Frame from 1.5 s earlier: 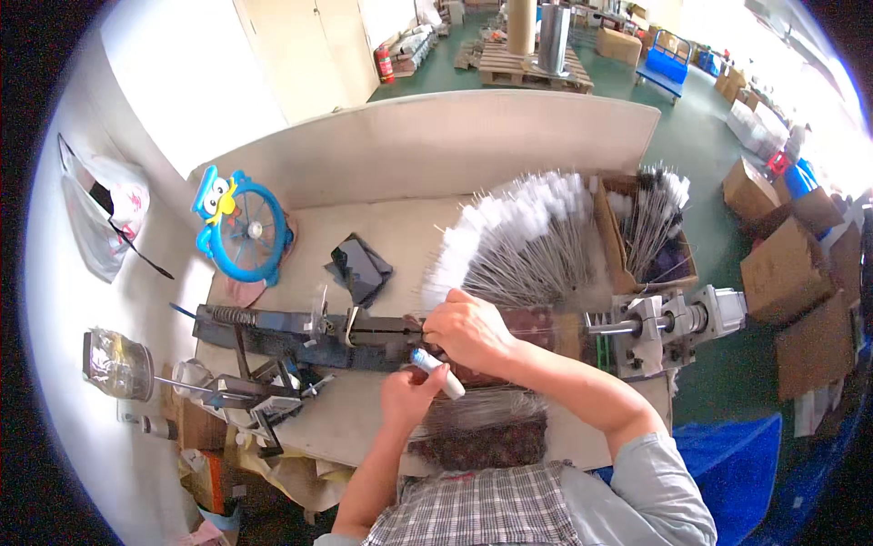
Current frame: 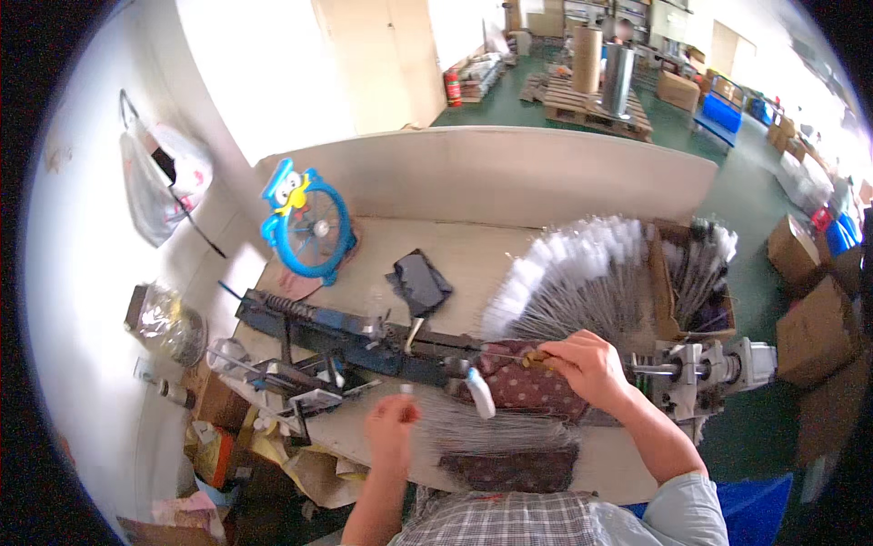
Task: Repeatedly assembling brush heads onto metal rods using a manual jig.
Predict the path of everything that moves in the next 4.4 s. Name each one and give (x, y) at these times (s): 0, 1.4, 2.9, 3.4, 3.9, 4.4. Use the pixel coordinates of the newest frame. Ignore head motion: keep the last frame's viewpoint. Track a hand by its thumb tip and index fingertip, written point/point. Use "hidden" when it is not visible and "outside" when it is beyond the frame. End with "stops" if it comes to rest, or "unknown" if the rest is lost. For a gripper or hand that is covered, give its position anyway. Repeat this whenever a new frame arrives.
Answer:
small yellow brass tool: (535, 359) (513, 359) hidden hidden hidden (515, 367)
white bristle tuft: (406, 390) (498, 354) stops
left hand: (402, 397)/(407, 398) (472, 357)/(502, 357) (496, 365)/(495, 360) (493, 361)/(497, 357) (459, 364)/(499, 357) (405, 403)/(412, 399)
right hand: (551, 362)/(546, 346) (506, 368)/(512, 348) (517, 372)/(516, 353) (517, 372)/(514, 352) (543, 380)/(540, 371) (559, 411)/(557, 406)

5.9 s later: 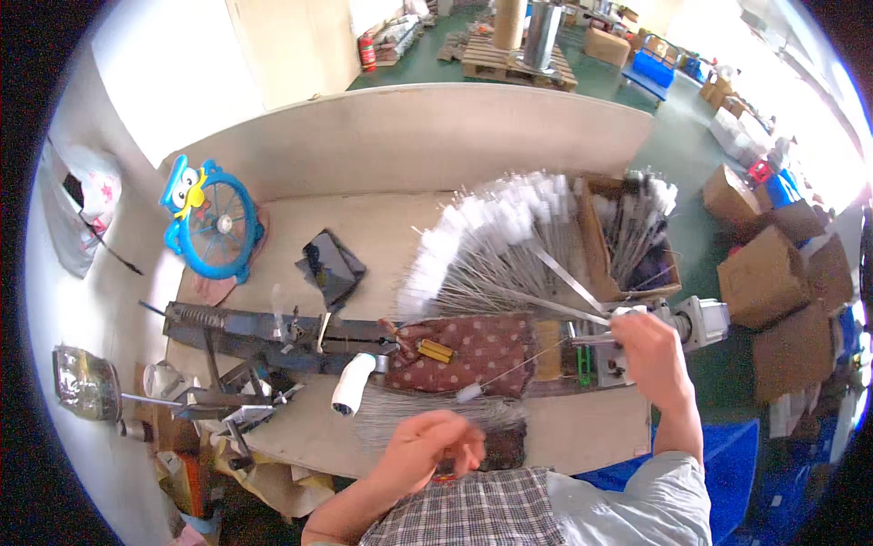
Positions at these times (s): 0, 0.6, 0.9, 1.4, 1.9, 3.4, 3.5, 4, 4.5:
white jig lever handle: (352, 385) (352, 385) (352, 385) (363, 385) (416, 388) (394, 380) (394, 380) hidden hidden
small yellow brass tool: (435, 351) (435, 351) (435, 351) (431, 351) (426, 350) (470, 346) (470, 349) (421, 338) (433, 346)
thin metal brush rod: (570, 284) (525, 328) (478, 348) (506, 343) (542, 342) stops
white bristle tuft: hidden hidden hidden hidden hidden (454, 348) (452, 339) (411, 343) (416, 341)
left hand: (447, 413)/(472, 432) (497, 313)/(501, 304) (443, 392)/(444, 380) (351, 365)/(378, 369) (415, 372)/(416, 374) (450, 353)/(457, 355) (450, 350)/(456, 351) (408, 351)/(419, 354) (389, 346)/(418, 342)
right hand: (624, 339)/(615, 329) (553, 331)/(547, 321) (483, 355)/(484, 346) (407, 346)/(409, 344) (450, 372)/(440, 360) (489, 349)/(487, 333) (489, 354)/(485, 340) (432, 340)/(437, 336) (424, 351)/(425, 334)

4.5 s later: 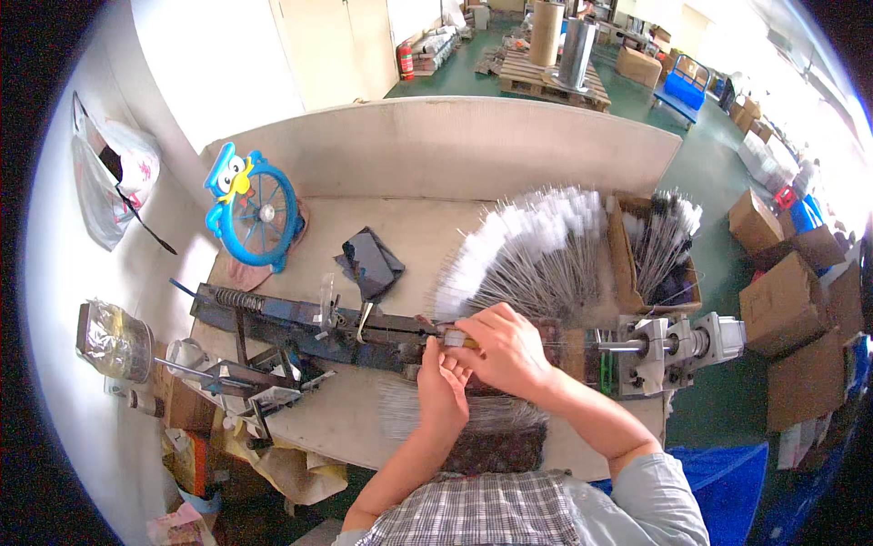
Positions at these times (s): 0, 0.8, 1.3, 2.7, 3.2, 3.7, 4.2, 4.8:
white bristle tuft: (454, 337) (462, 336) (460, 338) (459, 336) (465, 338) (483, 336) stops
left hand: (428, 340)/(456, 339) (455, 346)/(452, 342) (447, 347)/(450, 343) (455, 343)/(454, 342) (424, 344)/(448, 334) (438, 357)/(453, 346) (240, 424)/(254, 421) (404, 391)/(409, 386)
right hand: (463, 345)/(465, 330) (476, 354)/(469, 333) (467, 350)/(465, 328) (477, 352)/(472, 333) (482, 353)/(481, 332) (501, 372)/(497, 358) (524, 400)/(521, 397) (560, 401)/(553, 394)

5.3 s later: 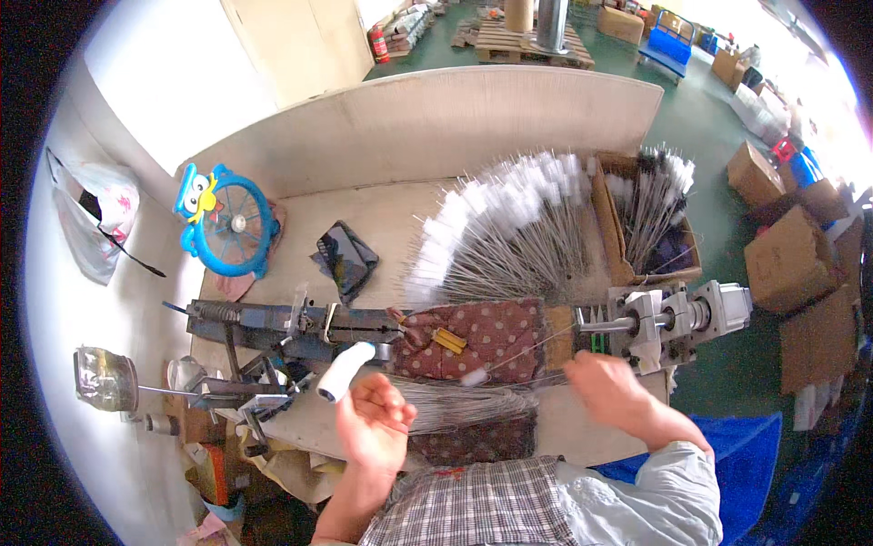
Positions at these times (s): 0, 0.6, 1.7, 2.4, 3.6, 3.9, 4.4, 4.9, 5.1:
white jig lever handle: (345, 371) (345, 371) (426, 374) (404, 361) (414, 366) stops
small yellow brass tool: (449, 340) (449, 340) hidden hidden (470, 329) (491, 323) (437, 312) (448, 331) (442, 342)
thin metal brush rod: (525, 351) (481, 321) hidden hidden hidden hidden hidden hidden hidden
thin metal brush rod: (546, 378) (576, 295) (532, 329) (557, 326) stops
white bristle tuft: (475, 377) (446, 325) hidden hidden hidden hidden hidden hidden hidden
white bristle tuft: hidden hidden hidden hidden (437, 357) (479, 330) (429, 326) stops
left hand: (344, 379)/(382, 380) (548, 311)/(549, 306) (399, 353)/(418, 376) (436, 368)/(427, 367) (418, 368)/(424, 371) (483, 338)/(488, 338) (427, 337)/(435, 336) (408, 332)/(440, 331) (400, 337)/(425, 329)
right hand: (581, 390)/(576, 377) (600, 309)/(594, 293) (419, 334)/(422, 330) (455, 346)/(445, 327) (487, 334)/(482, 318) (503, 326)/(494, 313) (452, 314)/(452, 303) (441, 330)/(443, 321) (430, 347)/(430, 321)

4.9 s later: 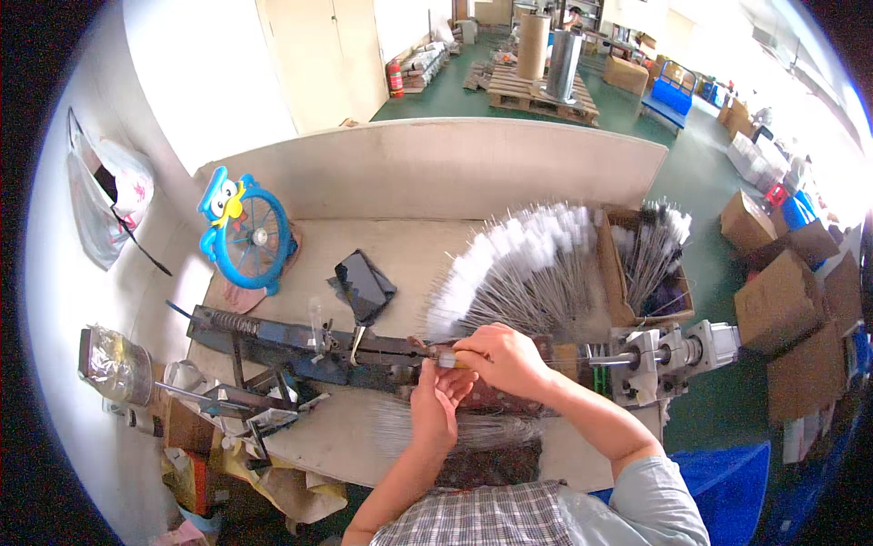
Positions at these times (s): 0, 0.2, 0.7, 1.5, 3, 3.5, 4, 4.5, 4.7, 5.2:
white jig lever handle: (444, 394) (444, 394) (444, 394) (444, 394) (444, 394) (444, 394) (444, 394) (444, 394) (451, 398) (378, 391)
white bristle tuft: (447, 359) (447, 359) (453, 358) (448, 359) (459, 361) (473, 359) stops
left hand: (427, 360)/(456, 361) (418, 364)/(442, 358) (448, 366)/(446, 361) (426, 368)/(440, 362) (428, 363)/(443, 356) (420, 371)/(446, 363) (242, 448)/(255, 441) (336, 430)/(347, 424) (420, 401)/(423, 391) (371, 403)/(411, 408)
right hand: (461, 360)/(461, 351) (449, 375)/(452, 350) (475, 374)/(468, 358) (447, 371)/(445, 344) (473, 372)/(470, 352) (498, 381)/(496, 370) (490, 407)/(495, 404) (534, 415)/(530, 408) (539, 416)/(532, 410) (572, 404)/(567, 395)

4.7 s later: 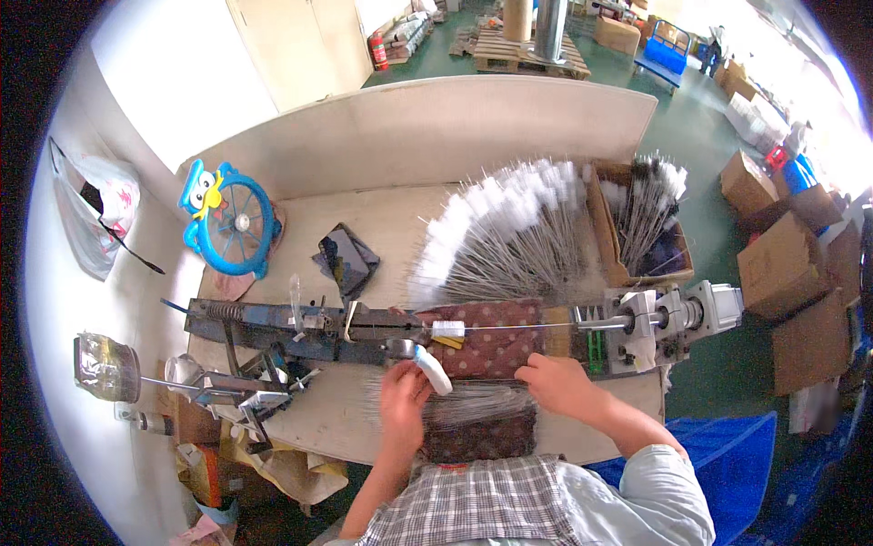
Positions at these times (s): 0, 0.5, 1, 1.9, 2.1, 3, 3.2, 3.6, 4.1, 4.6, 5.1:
white jig lever handle: (432, 370) (354, 366) (354, 366) (354, 366) (354, 368) (412, 362) (418, 370) stops
small yellow brass tool: (449, 341) (449, 341) (449, 341) (449, 341) (449, 341) (449, 341) (449, 341) (449, 341) (449, 341) (447, 342) (482, 324)
thin metal brush rod: (518, 326) (518, 326) (545, 321) hidden hidden hidden hidden hidden hidden hidden hidden
thin metal brush rod: hidden (523, 373) (528, 259) (544, 325) (534, 328) (490, 328) stops
white bristle tuft: (447, 329) (447, 329) (463, 338) hidden hidden hidden hidden hidden hidden hidden hidden
white bristle tuft: hidden hidden hidden hidden hidden hidden hidden hidden hidden (311, 381) (383, 377)
left hand: (408, 374)/(412, 363) (353, 378)/(393, 382) (528, 330)/(529, 320) (416, 382)/(419, 377) (341, 364)/(384, 369) (433, 370)/(418, 369) (407, 381)/(391, 366) (356, 398)/(345, 387) (329, 396)/(326, 390) (307, 387)/(315, 388) (383, 390)/(388, 392)
right hand: (532, 386)/(525, 379) (565, 373)/(559, 363) (598, 301)/(591, 287) (424, 331)/(426, 328) (420, 335)/(423, 332) (475, 300)/(468, 293) (484, 269)/(482, 260) (479, 272)/(483, 257) (488, 280)/(482, 267) (455, 350)/(463, 331) (504, 326)/(495, 310)

